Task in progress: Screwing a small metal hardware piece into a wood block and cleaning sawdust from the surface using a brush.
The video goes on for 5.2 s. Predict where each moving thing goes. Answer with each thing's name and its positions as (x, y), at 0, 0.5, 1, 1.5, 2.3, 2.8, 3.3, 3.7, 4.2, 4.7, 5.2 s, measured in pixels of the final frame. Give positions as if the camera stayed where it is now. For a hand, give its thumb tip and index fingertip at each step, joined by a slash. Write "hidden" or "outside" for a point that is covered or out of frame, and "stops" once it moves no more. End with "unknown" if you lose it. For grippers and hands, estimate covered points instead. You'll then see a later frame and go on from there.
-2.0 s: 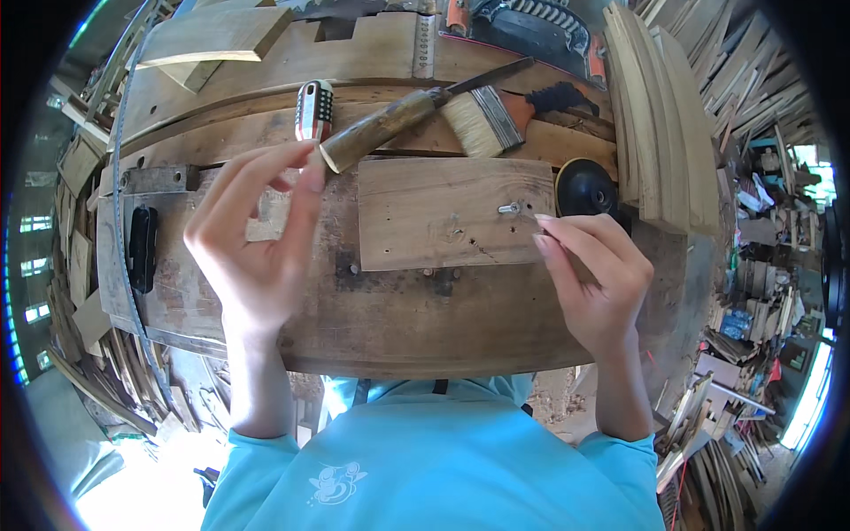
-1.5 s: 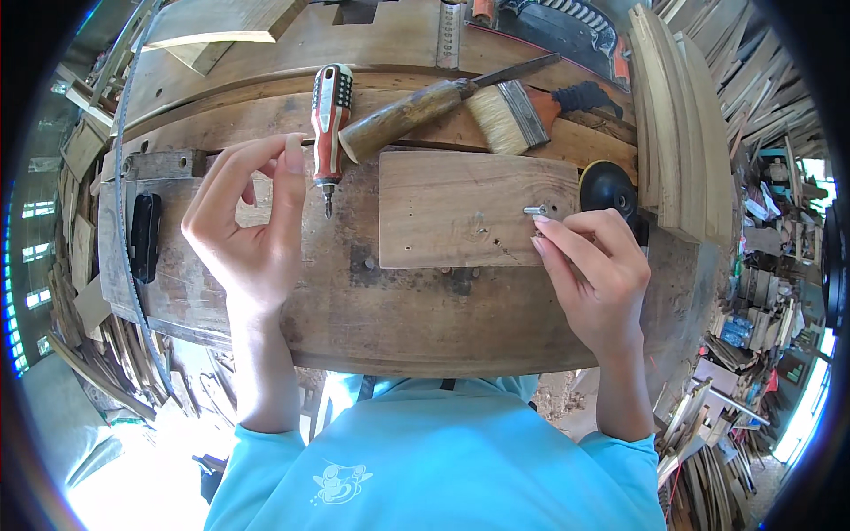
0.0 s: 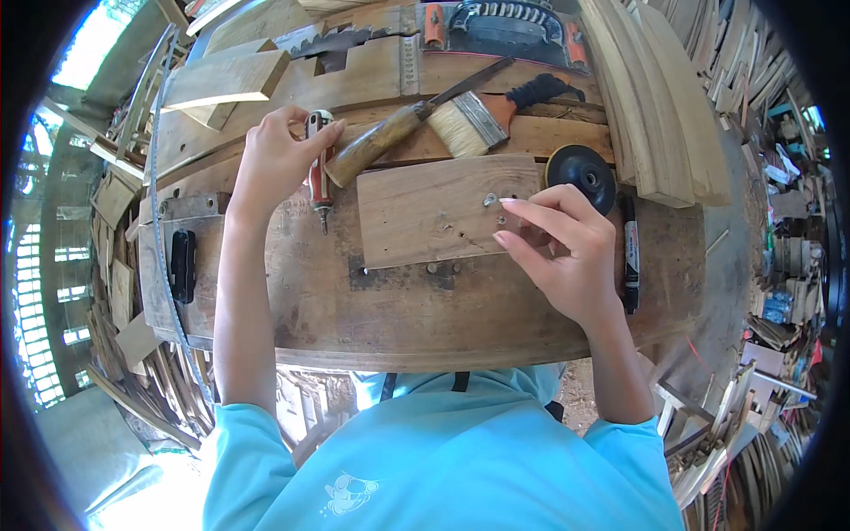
stars-and-stripes screwdriver: (319, 166) (434, 148) (505, 151) (503, 153) (499, 157) (487, 154) (511, 169) (553, 193) (561, 200) (543, 191) (546, 170)
left hand: (335, 119)/(308, 119) (395, 133)/(299, 30) (512, 186)/(459, 73) (514, 192)/(469, 85) (511, 201)/(460, 85) (503, 197)/(444, 86) (515, 212)/(477, 95) (514, 226)/(563, 135) (558, 238)/(552, 166) (504, 230)/(582, 160) (525, 206)/(594, 120)
right hand: (505, 238)/(507, 205) (504, 251)/(510, 209) (498, 240)/(502, 206) (500, 237)/(502, 210) (497, 230)/(503, 212) (491, 229)/(498, 213) (491, 231)/(499, 214) (489, 228)/(501, 210) (498, 240)/(507, 224) (495, 228)/(505, 216) (498, 230)/(515, 216)

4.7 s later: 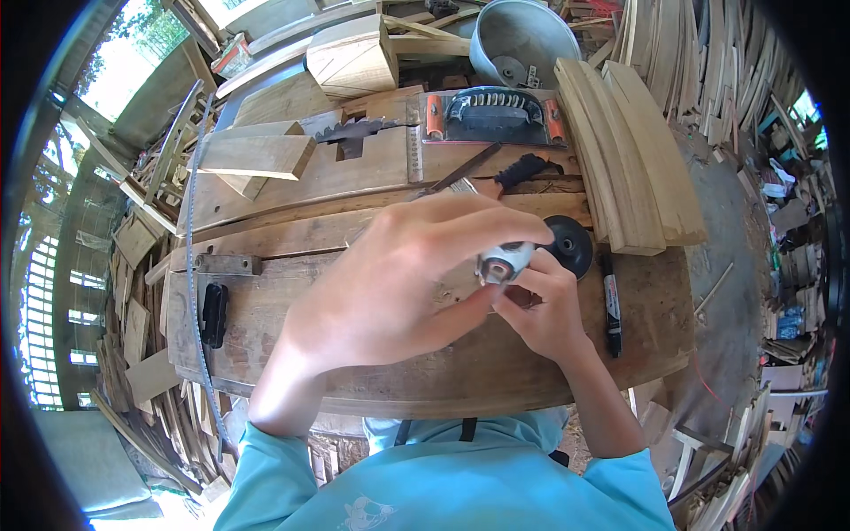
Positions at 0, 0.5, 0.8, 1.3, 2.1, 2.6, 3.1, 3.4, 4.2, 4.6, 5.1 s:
stars-and-stripes screwdriver: (503, 262) (505, 247) (514, 267) (514, 245) (525, 260) (521, 287) (495, 285) (531, 275) (530, 277) (515, 289) (511, 286)
small dark screw: hidden hidden hidden hidden hidden (464, 300) (452, 298) (485, 294) (479, 295) (470, 296) (467, 297)
left hand: (482, 293)/(533, 235) (496, 274)/(538, 204) (491, 293)/(563, 238) (499, 276)/(539, 205) (454, 318)/(451, 194) (454, 313)/(460, 228) (461, 314)/(462, 235) stops
right hand: (487, 294)/(495, 283) (490, 295)/(504, 282) (494, 307)/(502, 250) (496, 293)/(506, 215) (493, 270)/(517, 205) (541, 311)/(528, 259) (501, 304)/(504, 248) (543, 285)/(549, 239) (560, 302)/(529, 257) (553, 308)/(515, 271) (525, 299)/(506, 256)

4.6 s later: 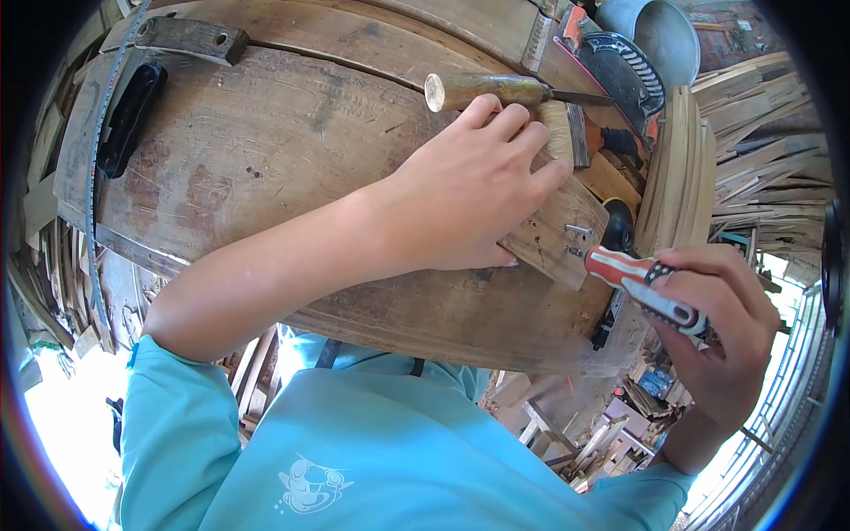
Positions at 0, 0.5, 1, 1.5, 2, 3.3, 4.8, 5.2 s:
stars-and-stripes screwdriver: (640, 281) (640, 277) (635, 266) (633, 272) (635, 273) (633, 265) (629, 279) (637, 263)
right hand: (654, 317)/(679, 281) (636, 293)/(671, 257) (644, 304)/(666, 259) (628, 314)/(655, 269) (646, 297)/(663, 243) (637, 297)/(660, 240) (635, 308)/(634, 260) (625, 269)/(655, 235)

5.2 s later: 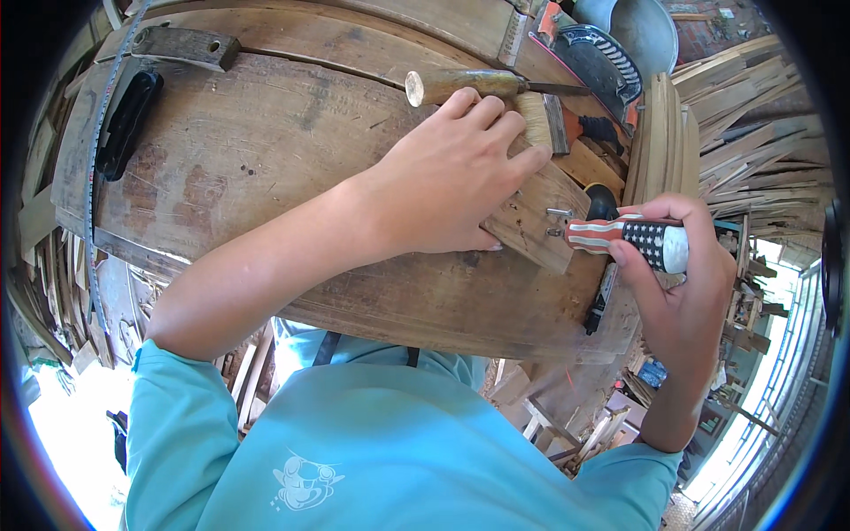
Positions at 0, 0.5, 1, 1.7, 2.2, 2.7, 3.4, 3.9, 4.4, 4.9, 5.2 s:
stars-and-stripes screwdriver: (622, 240) (626, 249) (618, 253) (627, 250) (632, 246) (636, 242) (654, 217) (656, 222) (636, 214) (624, 220) (626, 218)
right hand: (610, 247)/(637, 211) (618, 239)/(653, 226) (607, 270)/(636, 222) (599, 238)/(647, 217) (621, 246)/(657, 213) (633, 241)/(660, 211) (742, 216)/(721, 189) (737, 268)/(697, 218) (750, 274)/(710, 245) (732, 279)/(706, 259) (737, 278)/(710, 258)

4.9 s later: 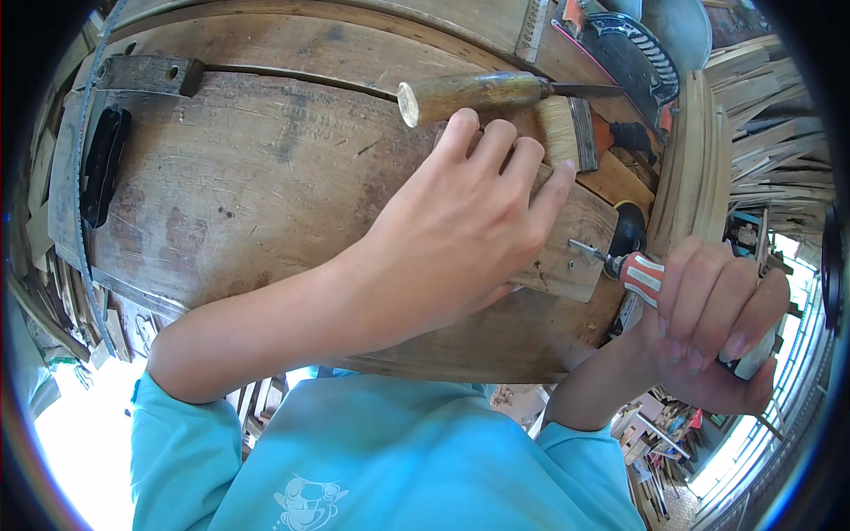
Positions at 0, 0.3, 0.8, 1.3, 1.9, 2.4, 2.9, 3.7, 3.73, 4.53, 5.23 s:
stars-and-stripes screwdriver: (657, 284) (660, 282) (660, 281) (702, 325) (716, 328) (722, 343) (737, 338) (741, 323) (740, 319) (680, 292) (678, 277)
left hand: (494, 261)/(549, 168) (491, 264)/(554, 170) (504, 238)/(545, 164) (496, 278)/(557, 174) (495, 275)/(559, 168) (494, 275)/(560, 169) (492, 273)/(560, 167) (491, 273)/(555, 170) (490, 271)/(554, 168) (497, 267)/(557, 168) (507, 266)/(559, 166)
right hand: (757, 383)/(737, 348) (762, 382)/(742, 345) (774, 365)/(742, 330) (760, 360)/(702, 309) (744, 348)/(689, 296) (736, 384)/(681, 302) (740, 395)/(689, 355) (766, 338)/(698, 337) (768, 334)/(699, 335) (781, 310)/(727, 306) (776, 274)/(737, 271)

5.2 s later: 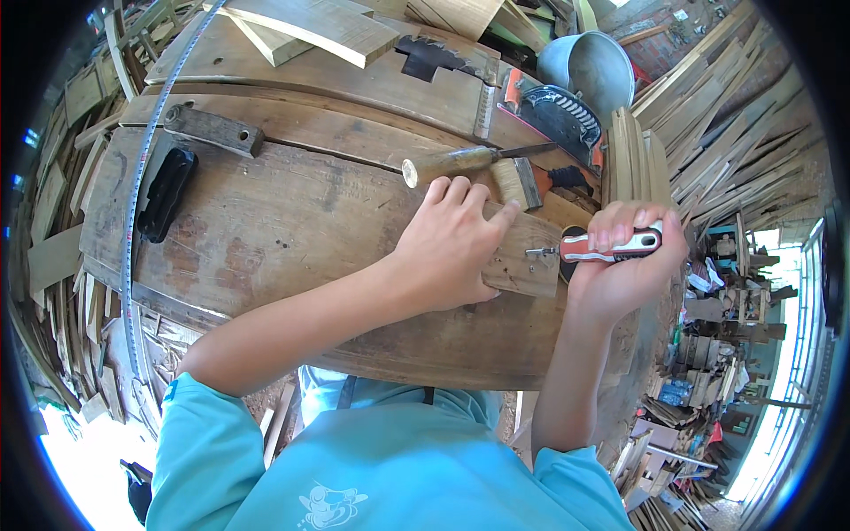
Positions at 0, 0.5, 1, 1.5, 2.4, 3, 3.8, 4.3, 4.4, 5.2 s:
stars-and-stripes screwdriver: (600, 246) (607, 232) (608, 234) (606, 247) (581, 244) (573, 241) (666, 243) (589, 224) (586, 225) (591, 240)
left hand: (486, 288)/(511, 206) (482, 286)/(513, 204) (481, 285)/(510, 203) (481, 286)/(512, 206) (474, 293)/(509, 210) (472, 296)/(509, 212) (495, 299)/(519, 214) (518, 243)/(519, 219) (516, 239)/(513, 227) (540, 257)/(524, 266)
right hand: (676, 213)/(642, 224) (676, 188)/(644, 206) (671, 198)/(650, 195) (669, 268)/(656, 239) (681, 265)/(646, 262) (676, 278)/(642, 272) (753, 245)/(729, 244) (653, 193)/(637, 205) (649, 193)/(632, 205) (653, 192)/(642, 213)

